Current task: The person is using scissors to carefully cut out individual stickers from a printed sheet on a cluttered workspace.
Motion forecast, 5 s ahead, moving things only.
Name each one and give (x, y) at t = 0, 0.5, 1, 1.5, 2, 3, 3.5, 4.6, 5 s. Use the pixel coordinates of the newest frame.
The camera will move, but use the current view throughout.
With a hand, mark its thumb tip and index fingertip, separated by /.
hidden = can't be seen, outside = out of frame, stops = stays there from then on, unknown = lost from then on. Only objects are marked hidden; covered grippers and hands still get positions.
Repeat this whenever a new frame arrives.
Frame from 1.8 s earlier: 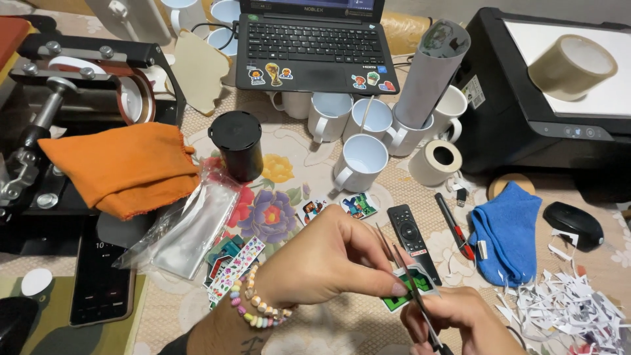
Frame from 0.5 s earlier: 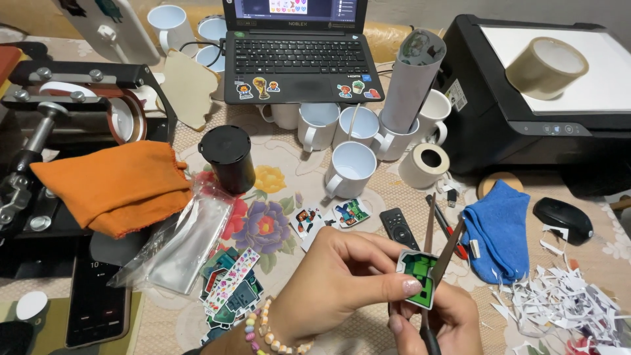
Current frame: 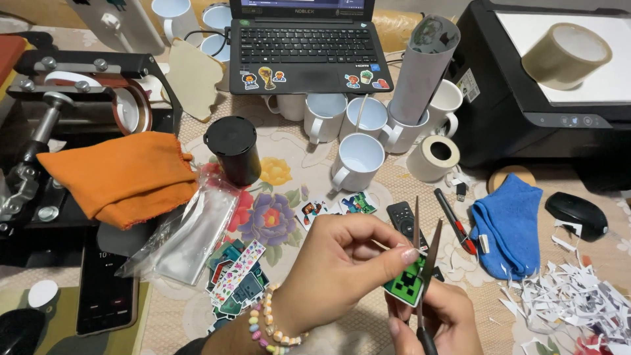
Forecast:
black-handled scissors: (422, 296) (426, 294) (427, 293) (432, 281) (432, 279) (423, 292) (435, 279) (441, 286) (446, 302)
green creeper sticker: (407, 280) (410, 288) (413, 288) (428, 284) (434, 286) (405, 280) (424, 265) (423, 270) (417, 278)
left hand: (414, 258)/(412, 258) (410, 267)/(409, 265) (412, 267)/(413, 265) (416, 270)/(415, 273) (422, 279)/(414, 281) (405, 255)/(402, 257) (430, 262)/(428, 264) (429, 266)/(428, 266) (422, 279)/(417, 276)
right hand: (391, 317)/(391, 294) (394, 321)/(418, 282) (394, 320)/(416, 282) (391, 306)/(407, 322) (391, 304)/(410, 318) (388, 312)/(392, 312) (398, 295)/(399, 270) (405, 302)/(410, 278) (415, 322)/(443, 336)

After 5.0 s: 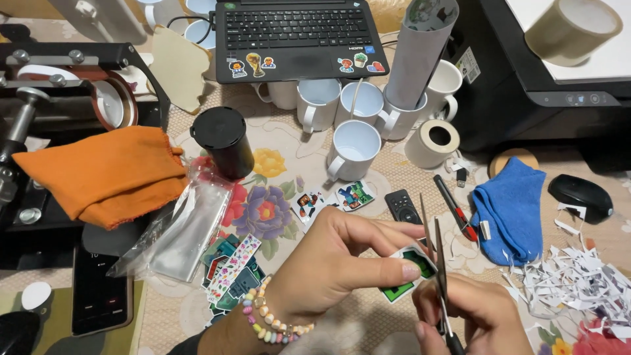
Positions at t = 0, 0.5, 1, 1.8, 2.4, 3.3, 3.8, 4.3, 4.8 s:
black-handled scissors: (442, 294) (441, 285) (433, 280) (431, 280) (435, 281) (441, 294) (441, 302) stops
green creeper sticker: (409, 272) (408, 253) (406, 250) (405, 248) (409, 257) (412, 265) (410, 278) stops
left hand: (414, 274)/(410, 270) (424, 265)/(417, 273) (423, 248)/(412, 282) (419, 253)/(417, 257) (423, 261)/(423, 260) (426, 271)/(425, 264) (422, 286)/(409, 287) (424, 285)/(390, 293) (424, 283)/(416, 287)
right hand: (410, 316)/(439, 329) (405, 310)/(432, 326) (394, 301)/(416, 314) (391, 299)/(415, 314) (397, 301)/(414, 312) (402, 311)/(427, 324) (406, 329)/(434, 333) (407, 324)/(438, 331) (404, 324)/(430, 328)

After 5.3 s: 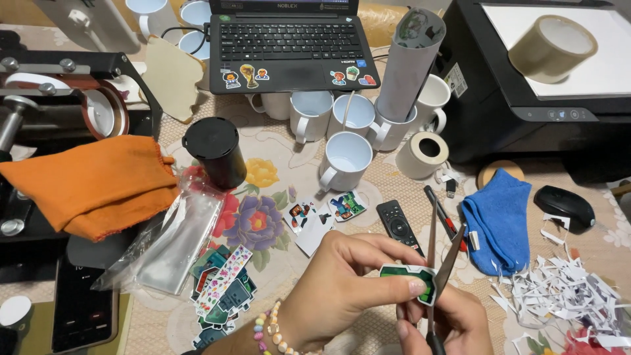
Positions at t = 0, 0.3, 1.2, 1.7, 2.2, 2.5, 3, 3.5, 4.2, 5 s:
black-handled scissors: (432, 301) (440, 297) (424, 301) (424, 288) (425, 285) (426, 284) (428, 281) (429, 290) (425, 313) (434, 314)
green creeper sticker: (409, 282) (417, 282) (397, 264) (406, 246) (409, 250) (409, 253) (417, 247) (419, 257) (417, 284) (426, 283)
left hand: (424, 286)/(421, 285) (432, 290)/(432, 278) (410, 267)/(405, 255) (419, 261)/(407, 293) (421, 265)/(408, 296) (420, 264)/(406, 296) (423, 269)/(415, 290) (422, 277)/(412, 289) (407, 306)/(397, 295) (418, 300)/(411, 296)
right hand: (398, 317)/(403, 311) (404, 314)/(406, 296) (389, 326)/(417, 338) (388, 307)/(414, 323) (388, 303)/(414, 317) (388, 304)/(413, 315) (388, 295)/(408, 304) (393, 310)/(412, 321) (398, 349)/(431, 352) (405, 342)/(437, 344)

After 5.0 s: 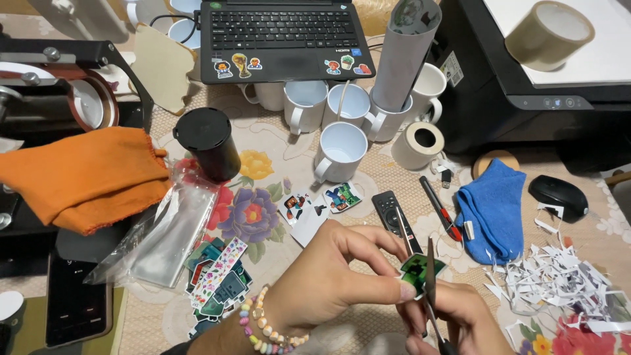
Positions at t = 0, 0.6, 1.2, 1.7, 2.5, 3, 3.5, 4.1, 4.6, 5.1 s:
black-handled scissors: (429, 304) (426, 289) (403, 278) (406, 280) (409, 281) (419, 271) (419, 269) (415, 277) (408, 284) (409, 284)
green creeper sticker: (420, 273) (417, 259) (386, 257) (385, 262) (389, 265) (405, 267) (408, 269) (396, 263) (387, 265) (388, 277)
left hand: (413, 290)/(405, 286) (417, 279)/(410, 276) (386, 243)/(385, 235) (386, 242)/(385, 239) (387, 246)/(386, 244) (395, 256)/(393, 255) (396, 264)/(395, 260) (387, 250)/(383, 245) (384, 244)/(383, 240) (389, 258)/(386, 254)
right hand: (400, 333)/(431, 334) (389, 309)/(403, 302) (371, 300)/(390, 306) (372, 306)/(388, 308) (376, 308)/(379, 271) (384, 304)/(394, 280) (384, 298)/(399, 302) (381, 303)/(380, 284) (375, 307)/(387, 308) (379, 308)/(379, 287)

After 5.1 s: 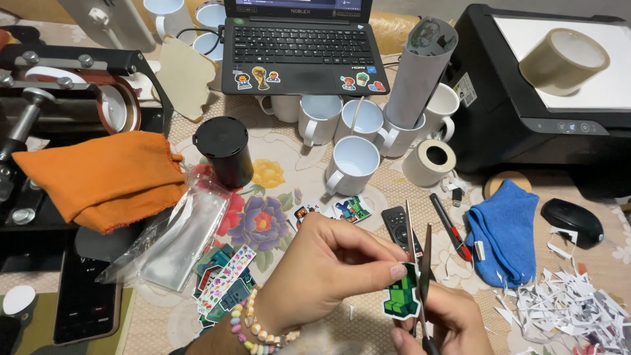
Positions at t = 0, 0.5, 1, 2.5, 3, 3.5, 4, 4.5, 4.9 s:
black-handled scissors: (421, 301) (428, 296) (434, 284) (440, 295) (447, 294) (424, 326) outside outside (326, 353)
green creeper sticker: (402, 292) (411, 285) (417, 273) (412, 269) (411, 262) (248, 293) (239, 296) (225, 287) (225, 287)
left hand: (404, 272)/(401, 268) (413, 274)/(409, 263) (423, 273)/(422, 271) (420, 270)/(414, 261) (415, 262)/(406, 256) (254, 293)/(251, 297) (239, 299)/(235, 300) (254, 305)/(240, 267) outside/(322, 337)
right hand: (390, 324)/(390, 301) (397, 315)/(395, 294) (398, 302)/(399, 280) (407, 313)/(427, 324) (412, 311)/(433, 323) (402, 346)/(421, 353) outside outside/(335, 345) (342, 349)/(335, 334)

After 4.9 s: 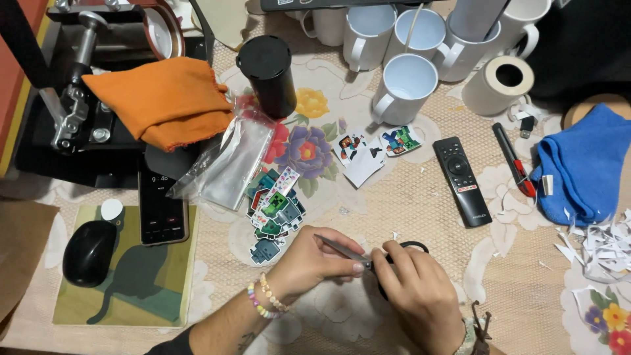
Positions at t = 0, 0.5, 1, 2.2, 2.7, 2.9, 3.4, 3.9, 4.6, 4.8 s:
black-handled scissors: (370, 263) (434, 220) (433, 217) (433, 217) (433, 217) (433, 217) (433, 217) (430, 219) (442, 231) (454, 238)
Minecraft character sticker with red lettering and white back: (362, 168) (362, 168) (362, 168) (362, 168) (362, 168) (362, 168) (362, 168) (361, 164) (358, 185) (366, 194)
small white paper scrap: (395, 236) (395, 236) hidden hidden (492, 226) hidden hidden hidden hidden hidden
left hand: (363, 269)/(364, 253) (354, 244)/(352, 227) (356, 244)/(353, 245) (365, 250)/(365, 250) (371, 255)/(367, 255) (372, 252)/(368, 254) (360, 235)/(361, 232) (354, 180)/(351, 185) (346, 197)/(345, 184) (356, 205)/(355, 194)
right hand: (385, 263)/(378, 250) (439, 251)/(442, 218) (383, 252)/(391, 240) (368, 257)/(368, 247) (516, 231)/(509, 216) unknown

